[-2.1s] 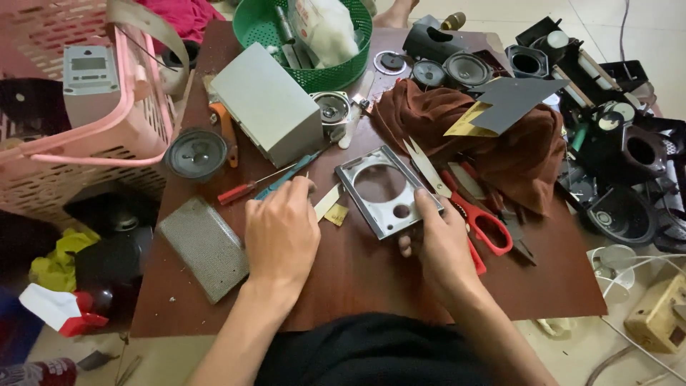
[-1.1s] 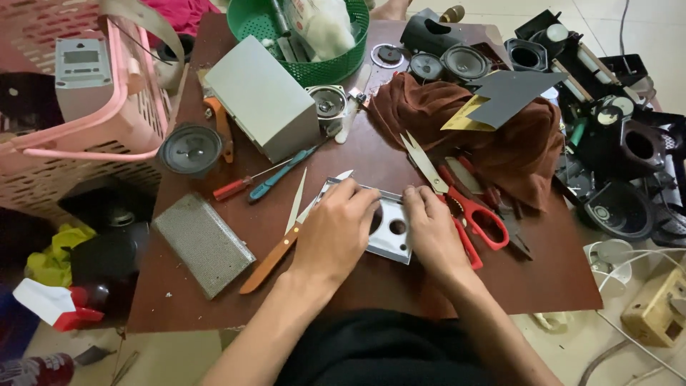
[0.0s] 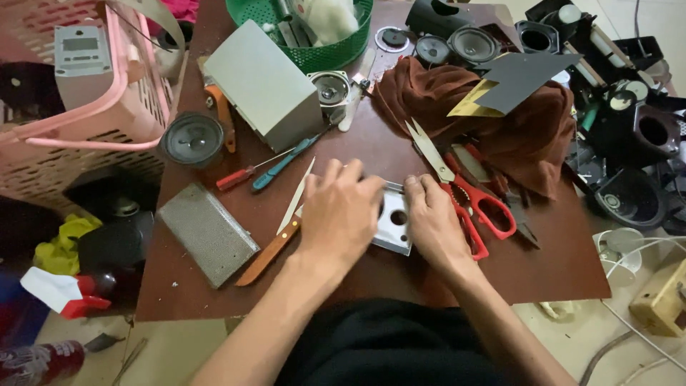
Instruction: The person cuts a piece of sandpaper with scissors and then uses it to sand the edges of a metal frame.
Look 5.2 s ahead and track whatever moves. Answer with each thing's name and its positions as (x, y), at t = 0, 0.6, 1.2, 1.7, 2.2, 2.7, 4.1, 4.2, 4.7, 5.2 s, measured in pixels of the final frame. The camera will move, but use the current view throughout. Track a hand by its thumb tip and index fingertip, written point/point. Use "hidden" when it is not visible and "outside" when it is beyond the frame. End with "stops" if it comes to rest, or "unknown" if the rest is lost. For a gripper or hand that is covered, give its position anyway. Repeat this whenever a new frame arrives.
silver metal frame with round holes: (377, 214) (379, 214) (371, 214) (365, 211) (366, 211) (368, 212) (367, 225) stops
left hand: (377, 193)/(379, 191) (374, 179)/(375, 180) (354, 181)/(355, 180) (337, 182)/(334, 179) (337, 182)/(335, 181) (335, 187)/(335, 187) (372, 184)/(368, 182) (372, 188)/(371, 185) (367, 184)/(368, 184) (368, 190)/(369, 190)
right hand: (409, 181)/(398, 195) (410, 181)/(400, 200) (408, 181)/(398, 202) (411, 181)/(401, 200) (409, 182)/(399, 201) (412, 182)/(400, 201) (376, 210)/(392, 171) (377, 208)/(390, 184) (374, 207)/(385, 186) (375, 206)/(384, 183)

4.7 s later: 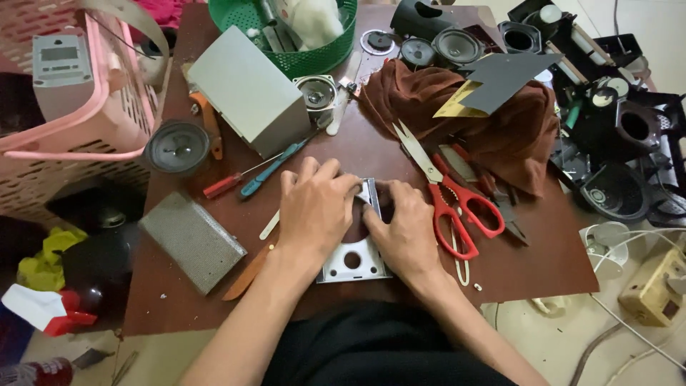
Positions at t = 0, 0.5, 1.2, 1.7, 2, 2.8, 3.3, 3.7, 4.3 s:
left hand: (356, 188)/(357, 188) (357, 194)/(358, 195) (345, 199)/(350, 197) (354, 201)/(359, 199) (348, 198)/(356, 199) (356, 201)/(361, 199) (359, 201)/(366, 199) (342, 194)/(348, 193) (337, 191)/(343, 189)

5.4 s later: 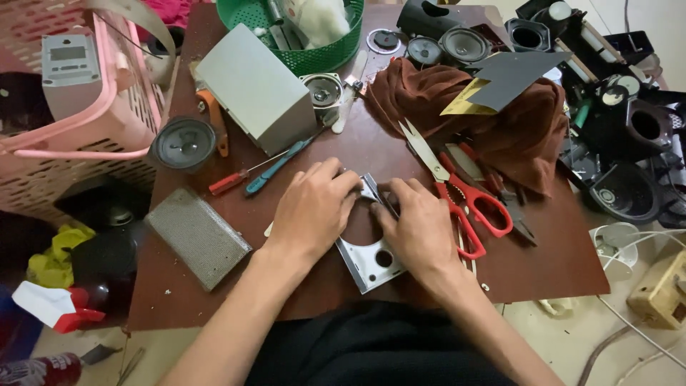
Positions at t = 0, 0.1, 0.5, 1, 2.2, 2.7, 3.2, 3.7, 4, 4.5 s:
small piece of sandpaper: (358, 190) (358, 189) hidden hidden (341, 166) (344, 173) (366, 192) (360, 187) (347, 182) hidden
left hand: (353, 197)/(354, 190) (353, 193)/(353, 186) (357, 192)/(360, 192) (355, 189)/(356, 190) (342, 172)/(338, 168) (353, 191)/(353, 185) (359, 201)/(359, 198) (355, 195)/(356, 197) (351, 194)/(353, 194) (365, 201)/(367, 199)

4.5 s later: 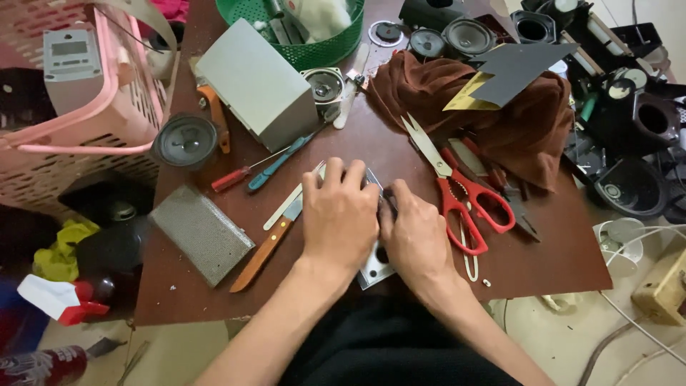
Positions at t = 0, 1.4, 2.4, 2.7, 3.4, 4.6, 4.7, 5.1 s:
left hand: (366, 199)/(369, 197) (355, 196)/(356, 193) (359, 198)/(364, 196) (361, 196)/(368, 195) (360, 200)/(364, 197) (366, 191)/(361, 184) (362, 193)/(361, 188) (353, 177)/(353, 180)

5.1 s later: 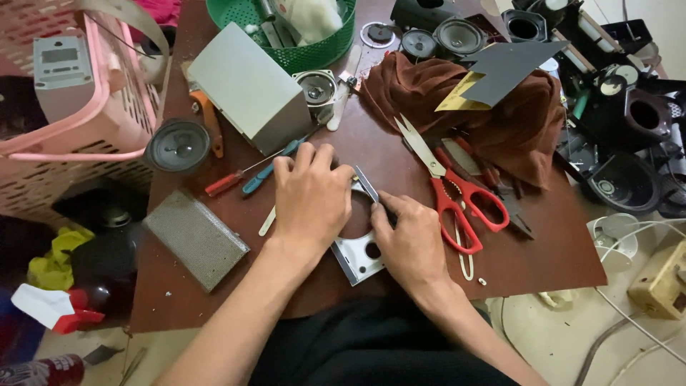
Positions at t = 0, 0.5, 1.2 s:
left hand: (346, 178)/(346, 180) (350, 192)/(348, 194) (349, 181)/(347, 184)

